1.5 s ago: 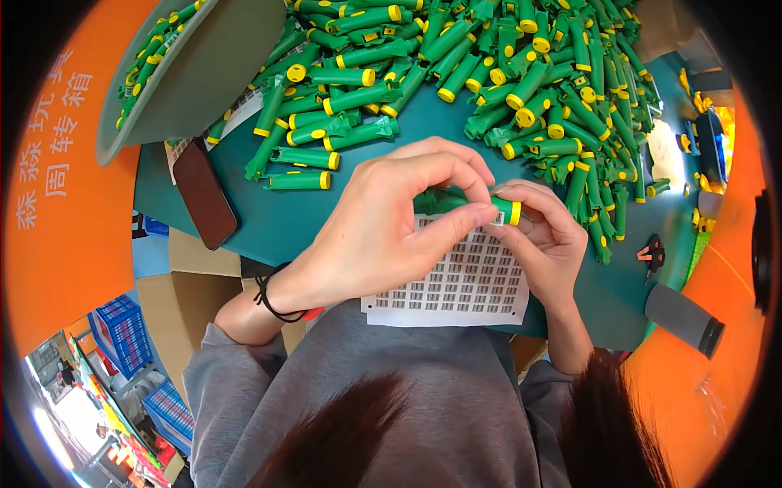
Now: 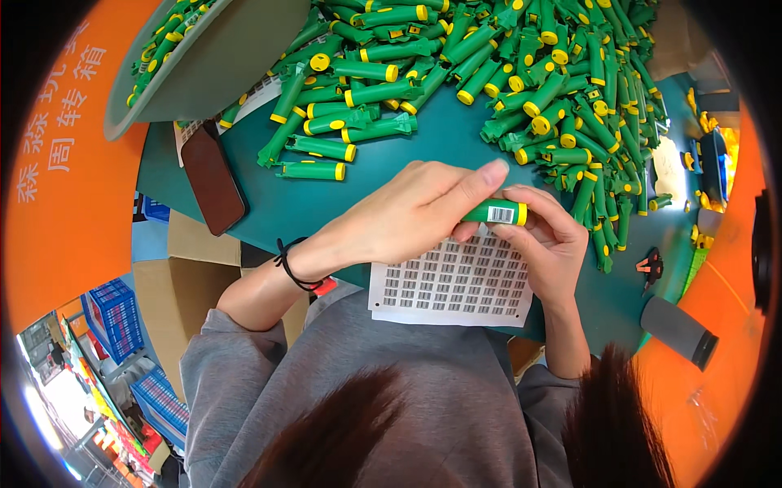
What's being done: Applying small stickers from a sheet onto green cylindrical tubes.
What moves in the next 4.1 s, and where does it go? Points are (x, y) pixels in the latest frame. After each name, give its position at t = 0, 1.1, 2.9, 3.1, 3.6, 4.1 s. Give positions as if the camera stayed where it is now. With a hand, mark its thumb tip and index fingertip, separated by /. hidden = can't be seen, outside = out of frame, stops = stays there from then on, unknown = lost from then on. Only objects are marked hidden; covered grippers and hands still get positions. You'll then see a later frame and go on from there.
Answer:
white barcode sticker sheet: (452, 276) (450, 272) (468, 280) stops
left hand: (501, 194)/(486, 218) (421, 229)/(428, 216) (505, 214)/(503, 201) stops
right hand: (495, 232)/(504, 189) (471, 222)/(472, 212) (507, 232)/(523, 193) (508, 233)/(522, 193) stops

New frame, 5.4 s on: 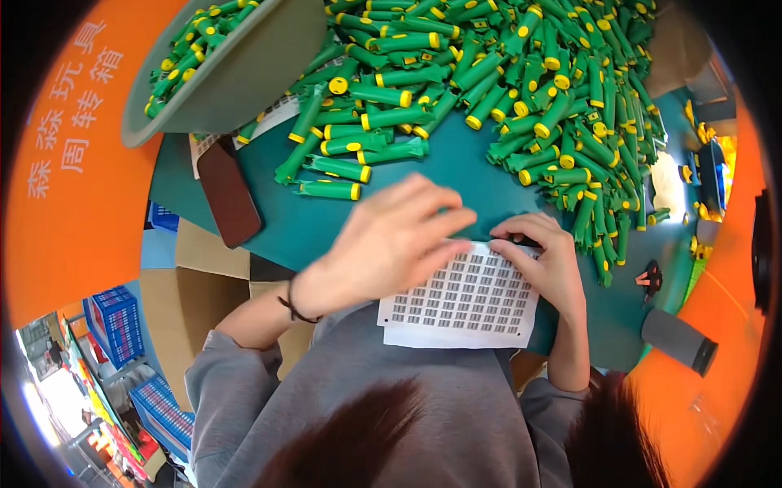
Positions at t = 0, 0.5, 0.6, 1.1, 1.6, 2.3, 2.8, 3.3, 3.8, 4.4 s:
white barcode sticker sheet: (459, 293) (465, 293) (465, 291) (474, 271) stops
green tube with yellow cap: hidden hidden hidden hidden (530, 240) (509, 221) (498, 228) (499, 234) (498, 235) (486, 228)
small barcode sticker: hidden hidden hidden (467, 200) (493, 180) (536, 146) (524, 237) (523, 238) (522, 237) (500, 228)
left hand: (447, 237)/(460, 210) (444, 255)/(458, 244) (448, 249)/(459, 237) (460, 205)/(454, 196) (512, 255)/(527, 204) (502, 243)/(522, 155) (506, 237)/(508, 223) (508, 234)/(506, 222) (506, 233)/(502, 222) (504, 205)/(491, 227)
right hand: (499, 249)/(503, 238) (497, 250)/(500, 241) (500, 244)/(503, 235) (564, 191)/(572, 170) (543, 256)/(533, 219) (539, 224)/(515, 202) (517, 252)/(532, 214) (515, 256)/(528, 218) (514, 255)/(527, 218) (510, 250)/(520, 213)

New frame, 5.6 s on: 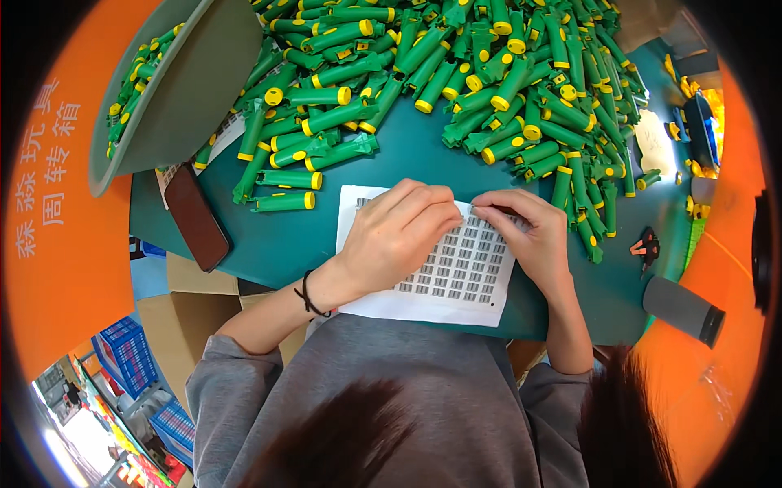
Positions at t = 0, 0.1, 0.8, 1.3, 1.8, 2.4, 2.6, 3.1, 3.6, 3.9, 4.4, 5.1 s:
white barcode sticker sheet: (428, 256) (433, 251) (437, 264) (437, 264) (437, 264) (431, 258) (431, 252) (428, 257) (426, 298) stops
green tube with yellow cap: hidden hidden (496, 190) (482, 215) (479, 215) (93, 71) hidden hidden hidden hidden hidden hidden
green tube with yellow cap: hidden hidden hidden hidden hidden (470, 182) (470, 182) (470, 182) (468, 183) (472, 205) (473, 212) (472, 218)
small barcode sticker: hidden (464, 217) (495, 181) (503, 224) (498, 218) (94, 68) hidden hidden hidden hidden hidden hidden
small barcode sticker: hidden hidden hidden hidden hidden hidden hidden (478, 210) (447, 156) (467, 179) (499, 221) (493, 221)
left hand: (446, 222)/(450, 211) (449, 221)/(451, 210) (469, 184)/(466, 171) (487, 218)/(485, 207) (493, 208)/(488, 193) (99, 66)/(113, 55) (292, 104)/(292, 77) (455, 231)/(470, 216) (438, 203)/(431, 158) (464, 213)/(448, 146) (481, 223)/(480, 208) (474, 217)/(472, 204)
right hand: (485, 210)/(483, 201) (502, 193)/(503, 180) (521, 215)/(532, 175) (498, 241)/(514, 196) (501, 242)/(514, 200) (504, 224)/(509, 187) (494, 228)/(500, 199) (493, 219)/(495, 205) (495, 199)/(491, 174) (498, 231)/(501, 189) (495, 235)/(501, 195) (491, 241)/(498, 198)

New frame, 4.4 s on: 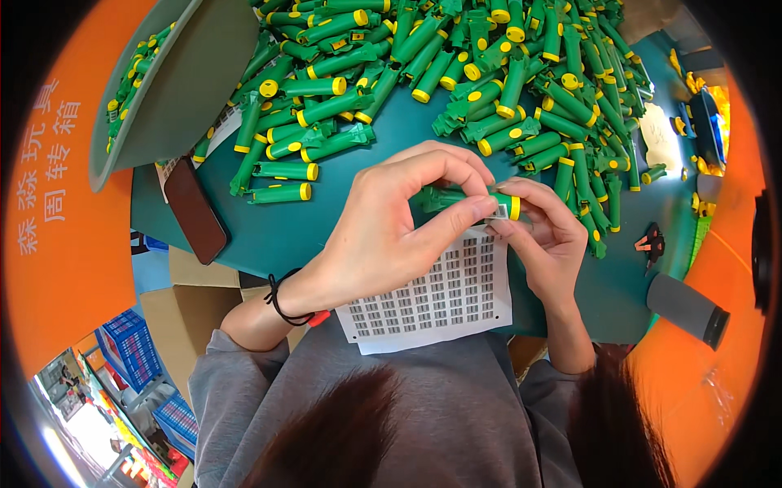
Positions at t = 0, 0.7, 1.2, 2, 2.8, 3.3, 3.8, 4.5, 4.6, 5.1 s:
white barcode sticker sheet: (425, 290) (425, 290) (425, 290) (418, 260) stops
green tube with yellow cap: hidden hidden hidden hidden (568, 102) (469, 205) (475, 215) (482, 220) (475, 221) (477, 216)
small barcode sticker: hidden hidden hidden (479, 203) (460, 172) (484, 211) (494, 220) (496, 223) (495, 222) (488, 219)
left hand: (478, 213)/(478, 197) (471, 207)/(469, 194) (460, 173)/(452, 194) (455, 214)/(467, 199) (450, 174)/(444, 163) (469, 208)/(462, 194) (482, 216)/(476, 201) (487, 218)/(479, 217) (489, 206)/(480, 217) (488, 201)/(481, 213)
right hand: (495, 227)/(501, 185) (491, 232)/(498, 188) (491, 227)/(496, 181) (495, 204)/(494, 193) (580, 121)/(583, 99) (491, 233)/(497, 185) (487, 245)/(500, 193) (492, 245)/(503, 197) (489, 247)/(499, 199) (490, 238)/(497, 192)

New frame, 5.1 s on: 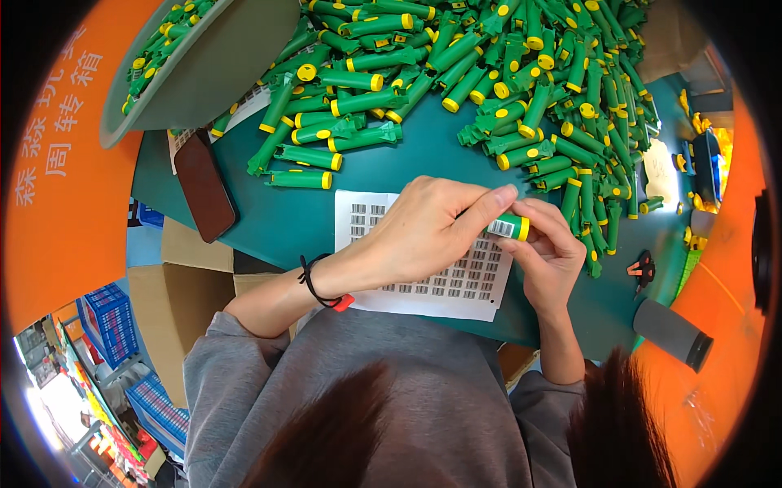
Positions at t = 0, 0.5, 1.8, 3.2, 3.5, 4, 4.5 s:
white barcode sticker sheet: (423, 257) (421, 256) (408, 256) (408, 256) (408, 256) (408, 256) (401, 251)
green tube with yellow cap: (491, 224) (141, 21) hidden hidden hidden hidden hidden
green tube with yellow cap: hidden hidden (588, 204) (490, 219) (490, 220) (482, 225) hidden
small barcode sticker: hidden hidden (493, 199) (514, 227) (513, 227) hidden hidden
left hand: (505, 210)/(495, 222) (138, 18)/(145, 4) (476, 197)/(479, 187) (502, 225)/(500, 212) (503, 221)/(500, 208) (509, 225)/(496, 232) (282, 37)/(274, 2)
right hand: (499, 247)/(512, 204) (508, 227)/(519, 204) (572, 193)/(584, 186) (503, 243)/(516, 207) (502, 246)/(515, 204) (490, 252)/(504, 214) (482, 235)/(494, 198)

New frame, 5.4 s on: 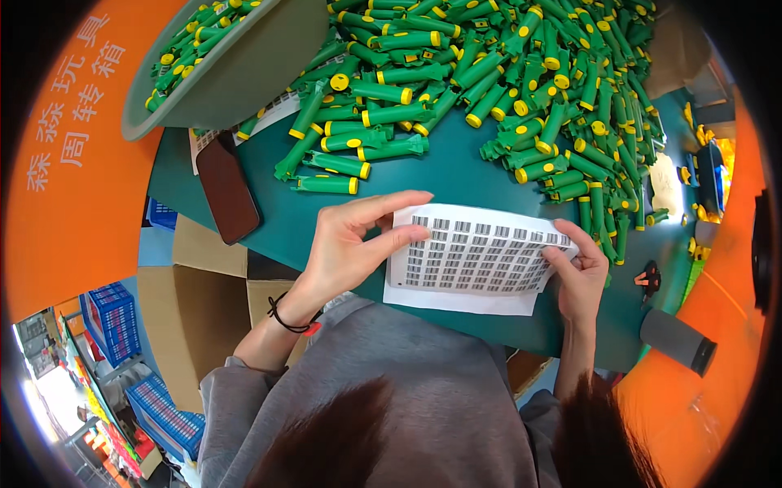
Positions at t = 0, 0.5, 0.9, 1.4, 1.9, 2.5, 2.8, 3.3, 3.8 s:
white barcode sticker sheet: (474, 257) (473, 265) (481, 263) (470, 280) (480, 261) (490, 256) stops
green tube with yellow cap: hidden hidden hidden hidden hidden (509, 195) (507, 218) (500, 197) (496, 201)
small barcode sticker: hidden hidden hidden hidden (442, 204) (487, 139) (509, 182) hidden hidden
left hand: (417, 237)/(421, 196) (422, 239)/(433, 210) (431, 233)/(431, 213) (447, 231)/(447, 210) (432, 207)/(434, 199) (470, 221)/(467, 144) (498, 230)/(495, 174) (493, 210)/(464, 121) (499, 198)/(478, 116)
right hand: (543, 252)/(551, 222) (541, 255)/(547, 234) (548, 245)/(569, 221) (488, 240)/(488, 225) (504, 200)/(505, 185) (525, 217)/(537, 180) (515, 241)/(524, 207) (523, 224)/(529, 197) (517, 228)/(521, 195)

